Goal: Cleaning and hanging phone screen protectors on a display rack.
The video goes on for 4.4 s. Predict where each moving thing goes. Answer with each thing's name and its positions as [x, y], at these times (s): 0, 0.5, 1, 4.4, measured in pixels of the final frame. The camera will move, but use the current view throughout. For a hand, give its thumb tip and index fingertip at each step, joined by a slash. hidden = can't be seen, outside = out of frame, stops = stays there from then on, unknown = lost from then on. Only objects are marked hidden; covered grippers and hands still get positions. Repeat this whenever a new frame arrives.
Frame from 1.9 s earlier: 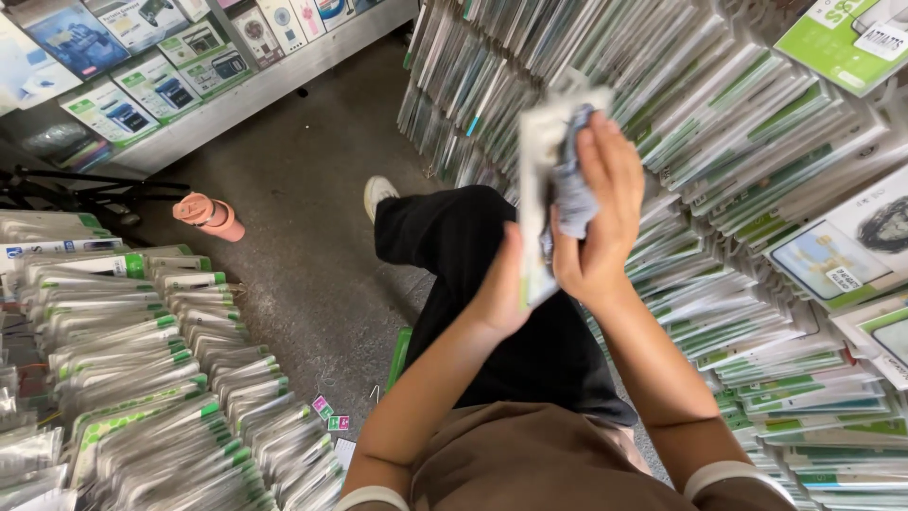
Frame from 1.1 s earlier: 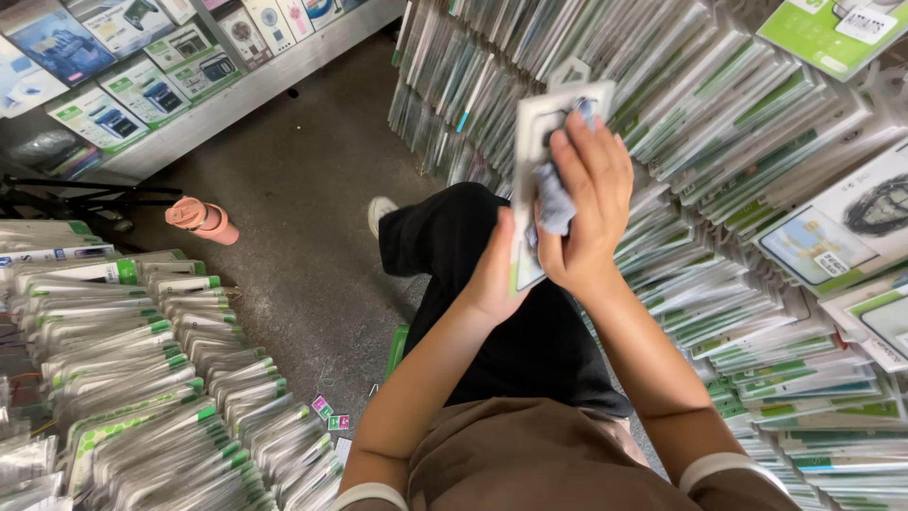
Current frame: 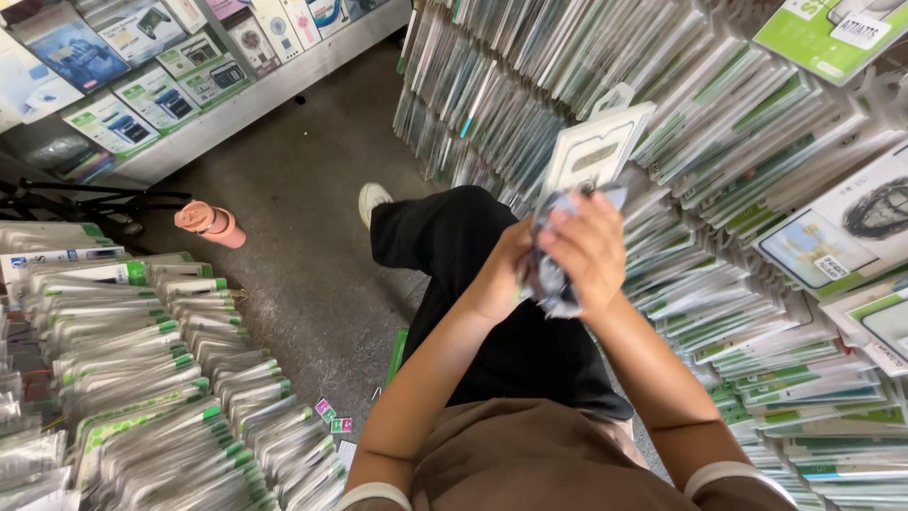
gray-blue cleaning cloth: [556, 255] [666, 221] [683, 233] outside
white screen protector package: [582, 185] [599, 239] [572, 234] hidden
left hand: [539, 244]/[571, 225] [566, 290]/[592, 214] [568, 284]/[531, 193] [430, 266]/[403, 232]
right hand: [549, 256]/[559, 225] [599, 241]/[634, 184] [616, 236]/[653, 196] [810, 137]/[827, 133]

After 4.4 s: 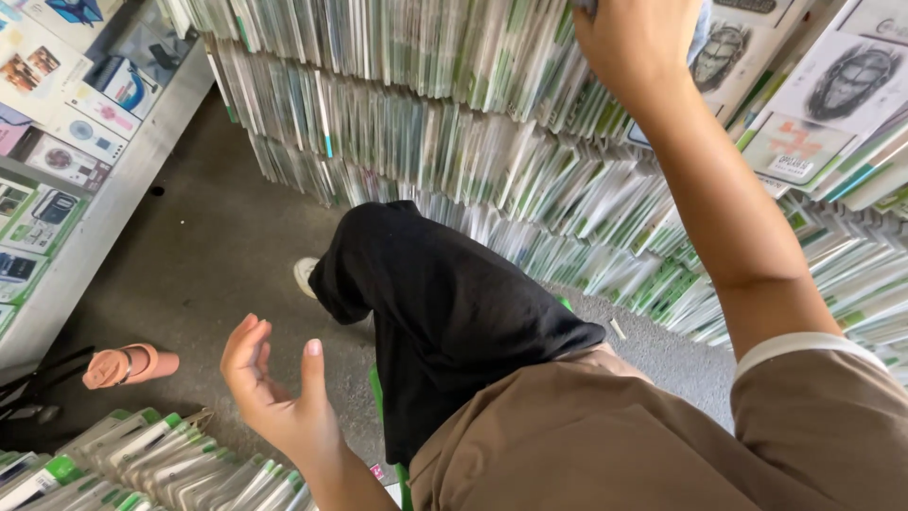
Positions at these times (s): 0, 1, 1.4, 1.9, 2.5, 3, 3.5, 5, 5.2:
gray-blue cleaning cloth: [699, 28] [632, 208] [642, 196] [657, 185] [514, 369] [396, 270] [419, 242] [432, 285] [439, 282]
white screen protector package: [721, 60] [703, 58] [711, 48] [737, 31] [392, 294] [387, 260] [417, 251] [410, 245] [390, 268]
left hand: [315, 342]/[262, 329] [314, 337]/[287, 317] [314, 338]/[288, 316] [332, 342]/[307, 317] [376, 335]/[389, 234] [356, 266]/[402, 213] [355, 264]/[405, 201] [363, 278]/[414, 196] [357, 305]/[412, 211]
right hand: [586, 26]/[597, 16] [668, 152]/[643, 163] [684, 141]/[659, 140] [701, 127]/[678, 120] [478, 348]/[467, 349] [408, 299]/[386, 248] [423, 274]/[397, 240] [431, 273]/[399, 246] [441, 274]/[414, 250]

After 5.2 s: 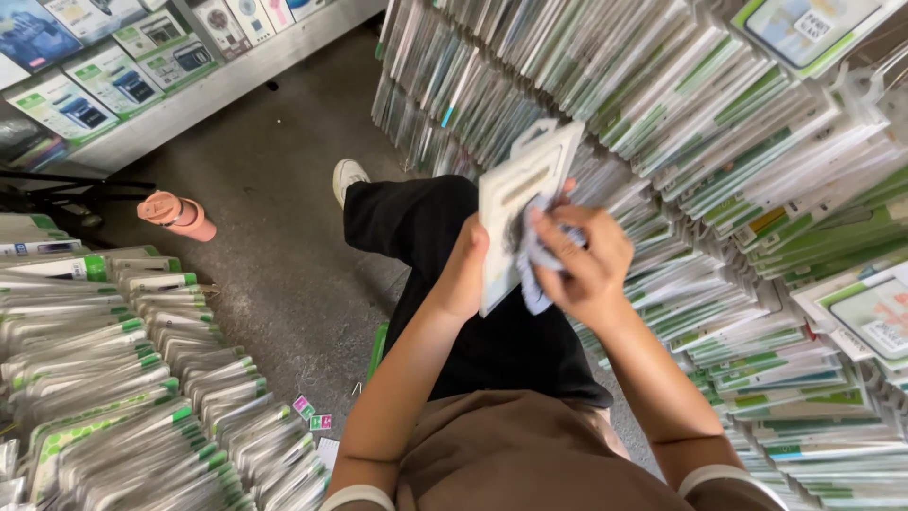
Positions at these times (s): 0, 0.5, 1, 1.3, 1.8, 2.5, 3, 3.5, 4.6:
gray-blue cleaning cloth: [536, 255] [599, 238] [622, 220] [629, 243] [619, 230] [615, 202] [624, 238] [648, 233] [621, 270]
white screen protector package: [519, 216] [566, 229] [565, 236] [568, 239] [567, 242] [565, 249] [570, 247] [575, 257] [574, 244]
left hand: [478, 231]/[550, 183] [546, 286]/[572, 195] [558, 297]/[567, 201] [557, 301]/[573, 207] [554, 297]/[572, 210] [541, 312]/[570, 219] [553, 303]/[577, 218] [551, 320]/[584, 230] [580, 303]/[570, 204]
right hand: [537, 252]/[536, 215] [583, 234]/[609, 182] [604, 217]/[617, 176] [630, 216]/[652, 206] [612, 208]/[621, 199] [606, 197]/[615, 181] [618, 219]/[626, 201] [649, 220]/[656, 197] [618, 254]/[626, 232]

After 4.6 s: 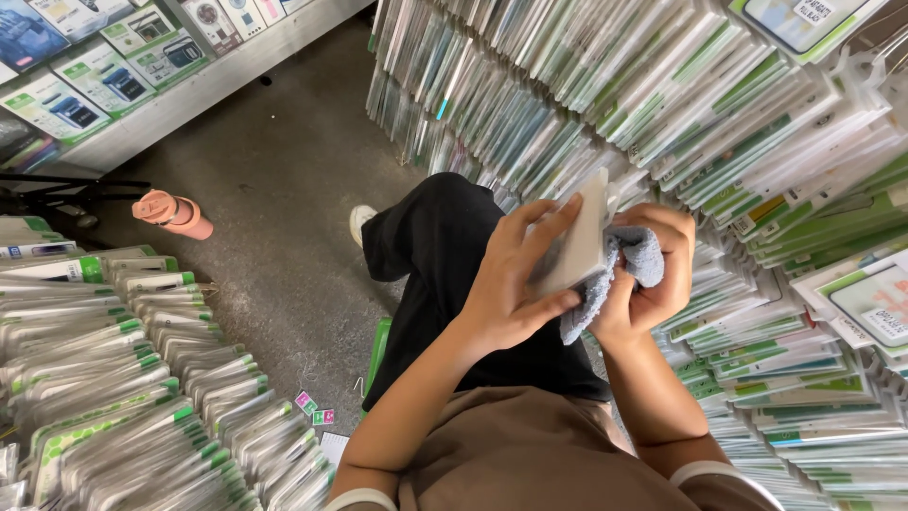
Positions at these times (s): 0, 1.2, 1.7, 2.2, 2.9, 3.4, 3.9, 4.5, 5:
gray-blue cleaning cloth: [621, 267] hidden hidden hidden hidden outside stops
white screen protector package: [802, 20] [802, 20] [802, 20] [802, 20] outside outside [881, 3] [479, 319] [547, 352]
white screen protector package: [575, 241] [360, 296] [349, 295] [337, 297] [331, 295] [332, 297] [349, 302] [424, 309] [521, 356]
green screen protector package: hidden hidden hidden hidden hidden [800, 33] [807, 26] [496, 410] [532, 357]
left hand: [580, 300]/[571, 202] [341, 345]/[335, 254] [319, 345]/[326, 252] [302, 342]/[315, 254] [283, 340]/[305, 252] [281, 341]/[311, 253] [302, 338]/[333, 254] [432, 330]/[481, 252] [556, 394]/[508, 279]

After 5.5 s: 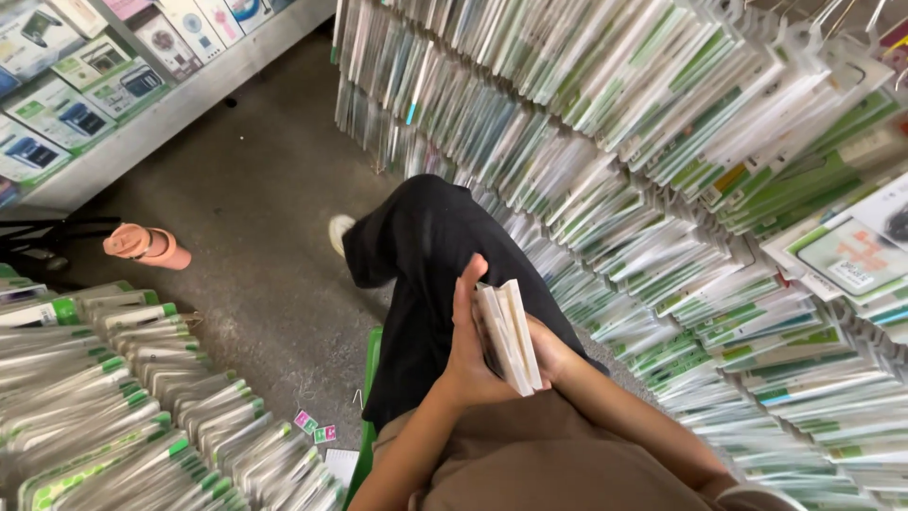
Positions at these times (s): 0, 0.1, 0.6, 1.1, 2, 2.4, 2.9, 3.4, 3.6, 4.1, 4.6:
white screen protector package: [519, 335] [522, 336] [455, 303] [428, 290] [486, 316] [469, 337] [489, 310] [488, 318] [483, 313] [478, 309] [475, 310]
white screen protector package: [495, 341] [497, 342] [393, 282] [363, 274] [439, 351] [376, 306] [425, 262] [426, 263] [426, 256] stops
left hand: [542, 382]/[463, 276] [545, 381]/[469, 275] [444, 346]/[467, 264] [378, 308]/[421, 246] [509, 357]/[436, 272] [460, 355]/[446, 285] [458, 316]/[483, 273] [449, 314]/[482, 271] [446, 313]/[481, 272] [440, 309]/[478, 267] [435, 311]/[474, 269]
right hand: [509, 310]/[484, 304] [506, 311]/[484, 299] [511, 318]/[480, 307] [485, 344]/[469, 306] [523, 282]/[461, 288] [576, 279]/[568, 257] outside outside outside outside outside

